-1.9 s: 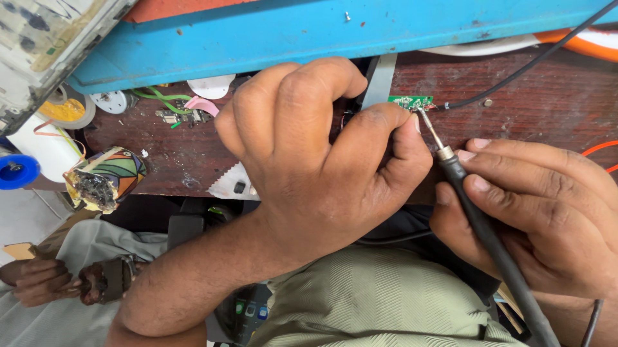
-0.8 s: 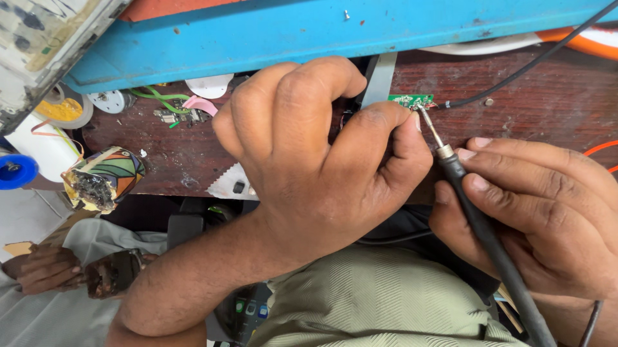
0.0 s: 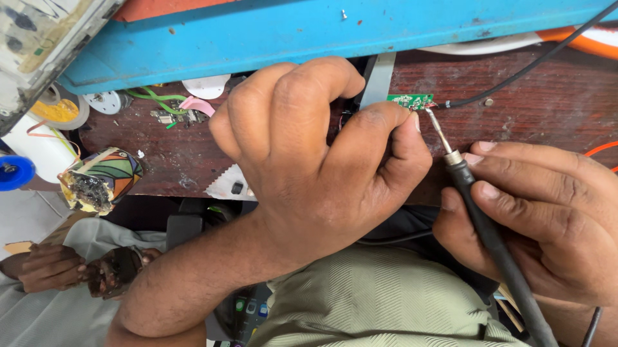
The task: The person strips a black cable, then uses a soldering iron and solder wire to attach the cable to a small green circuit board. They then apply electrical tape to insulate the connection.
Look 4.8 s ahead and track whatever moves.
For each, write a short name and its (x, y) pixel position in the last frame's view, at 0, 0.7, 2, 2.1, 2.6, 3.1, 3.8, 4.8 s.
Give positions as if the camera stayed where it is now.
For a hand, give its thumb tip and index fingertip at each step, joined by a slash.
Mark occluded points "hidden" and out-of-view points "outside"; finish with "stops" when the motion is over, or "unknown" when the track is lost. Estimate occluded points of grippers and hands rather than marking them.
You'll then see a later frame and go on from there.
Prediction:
black-handled soldering iron: (496, 245) (498, 245) (514, 240) (512, 241) (504, 267) (489, 267) (489, 284) outside
right hand: (445, 199)/(485, 181) (448, 198)/(488, 179) (464, 192)/(510, 180) (461, 191)/(509, 183) (471, 202)/(508, 220) (470, 223)/(503, 243) (469, 247)/(496, 262) (596, 193)/outside

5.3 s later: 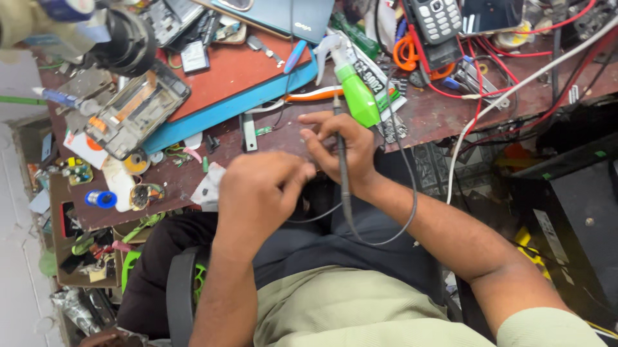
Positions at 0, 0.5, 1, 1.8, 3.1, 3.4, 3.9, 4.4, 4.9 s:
black-handled soldering iron: (343, 164) (324, 192) (324, 191) (336, 185) (343, 159) (364, 150) (360, 144) (358, 145) (369, 154)
curved metal tweezers: hidden hidden hidden hidden (251, 155) (210, 154) (37, 240) (46, 213) (228, 159)
blue spool of solder wire: (100, 199) (100, 199) (100, 199) (100, 199) (100, 199) (100, 199) (100, 199) (90, 196) (276, 190)
left hand: (309, 176)/(307, 159) (412, 45)/(409, 50) (399, 55)/(401, 58) (358, 48)/(349, 43) (267, 152)/(268, 147) (229, 148)/(230, 141) (82, 204)/(18, 223) (109, 186)/(30, 189) (287, 208)/(238, 190)
right hand: (307, 135)/(321, 133) (289, 179)/(289, 168) (286, 179)/(303, 170) (304, 166)/(317, 167) (305, 154)/(332, 145) (356, 136)/(349, 120) (326, 123)/(326, 114) (322, 123)/(327, 118) (327, 145)/(334, 146)

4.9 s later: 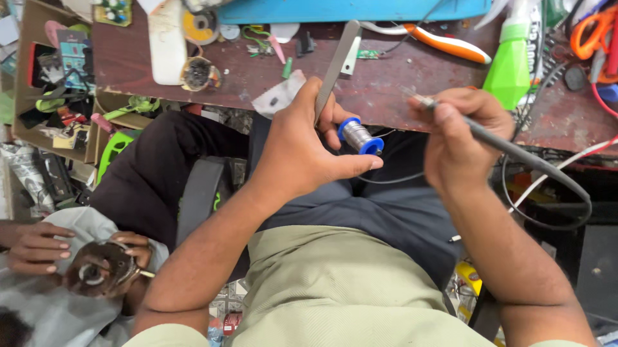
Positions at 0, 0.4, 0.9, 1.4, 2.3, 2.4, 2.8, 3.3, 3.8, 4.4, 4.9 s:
black-handled soldering iron: (491, 138) (487, 145) (486, 144) (490, 146) (493, 146) (493, 145) (489, 144) (478, 124) (482, 128) (482, 123) (471, 118)
curved metal tweezers: (331, 75) (337, 73) (337, 70) (338, 71) (338, 72) (340, 72) (340, 72) (76, 61) (54, 56) (57, 110) (311, 51)
blue spool of solder wire: (359, 136) (369, 136) (368, 135) (367, 134) (368, 135) (368, 135) (368, 134) (134, 53) (129, 54) stops
left hand: (374, 161)/(325, 119) (390, 155)/(339, 113) (390, 151)/(339, 111) (391, 151)/(337, 113) (388, 152)/(336, 115) (390, 151)/(338, 113) (391, 149)/(339, 113) (166, 41)/(94, 35) (151, 38)/(74, 23) outside/(26, 68) (313, 44)/(295, 38)
right hand: (441, 108)/(448, 112) (451, 115)/(447, 125) (453, 119)/(451, 122) (452, 121)/(451, 121) (455, 119)/(454, 119) (454, 118)/(453, 120) (451, 118)/(449, 121) (451, 105)/(458, 110) (443, 100)/(454, 99) (445, 96)/(453, 100) (433, 77)/(449, 74)

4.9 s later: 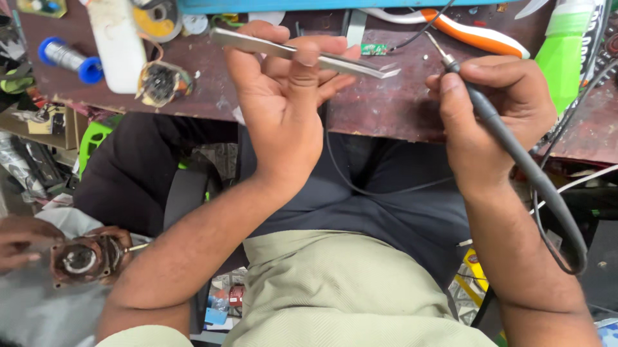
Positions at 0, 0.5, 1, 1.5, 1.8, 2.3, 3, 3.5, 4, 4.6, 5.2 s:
black-handled soldering iron: (497, 130) (495, 134) (472, 139) (457, 137) (457, 137) (453, 136) (450, 137) (450, 135) (448, 135) (443, 132) (438, 134)
curved metal tweezers: (304, 56) (350, 159) (321, 122) (323, 124) (329, 125) (325, 130) (323, 142) (318, 119) stops
left hand: (307, 49)/(284, 37) (373, 131)/(373, 121) (352, 113)/(313, 109) (356, 106)/(306, 112) (358, 104)/(318, 106) (354, 110)/(314, 113) (350, 115)/(311, 135) (353, 99)/(298, 103) (351, 98)/(299, 103) (353, 102)/(304, 101) (355, 106)/(304, 104)
right hand: (454, 77)/(475, 75) (459, 97)/(487, 96) (434, 118)/(460, 106) (420, 118)/(441, 99) (419, 118)/(442, 104) (415, 120)/(440, 102) (414, 124)/(436, 103) (413, 122)/(438, 100) (412, 122)/(437, 100) (412, 122)/(428, 95) (406, 119)/(424, 97)

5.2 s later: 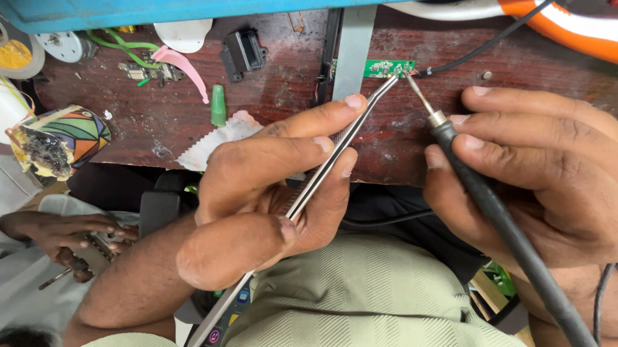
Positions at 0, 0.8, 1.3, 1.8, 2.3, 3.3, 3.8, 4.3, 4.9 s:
black-handled soldering iron: (483, 196) (476, 196) (477, 197) (476, 197) (479, 197) (479, 197) (479, 197) (482, 198) (548, 218)
curved metal tweezers: (295, 209) (296, 210) (298, 210) (299, 210) (299, 212) (297, 214) (296, 214) (295, 214) (286, 223)
left hand: (355, 158)/(265, 200) (355, 153)/(268, 202) (358, 157)/(272, 207) (359, 155)/(277, 205) (356, 160)/(278, 209) (355, 158)/(282, 208) (350, 157)/(273, 204) (348, 157)/(256, 207) (352, 176)/(257, 226)
right hand: (435, 151)/(469, 139) (434, 156)/(459, 140) (436, 156)/(458, 145) (435, 156)/(458, 146) (437, 157)/(459, 146) (438, 158)/(461, 147) (440, 159)/(461, 146) (443, 158)/(466, 149) (461, 160)/(506, 144)

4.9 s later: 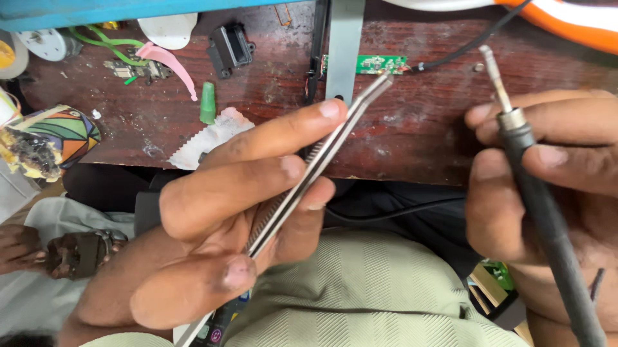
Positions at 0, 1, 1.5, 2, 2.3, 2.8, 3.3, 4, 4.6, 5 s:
curved metal tweezers: (275, 220) (312, 136) (323, 144) (320, 179) (392, 141) (598, 22) hidden hidden hidden hidden
roll of cream tape with yellow core: hidden hidden hidden hidden hidden hidden hidden (428, 163) (444, 176) (436, 168)
left hand: (344, 172)/(244, 223) (334, 107)/(333, 140) (350, 123)/(344, 152) (361, 158)/(329, 177) (406, 201)/(385, 145) unknown

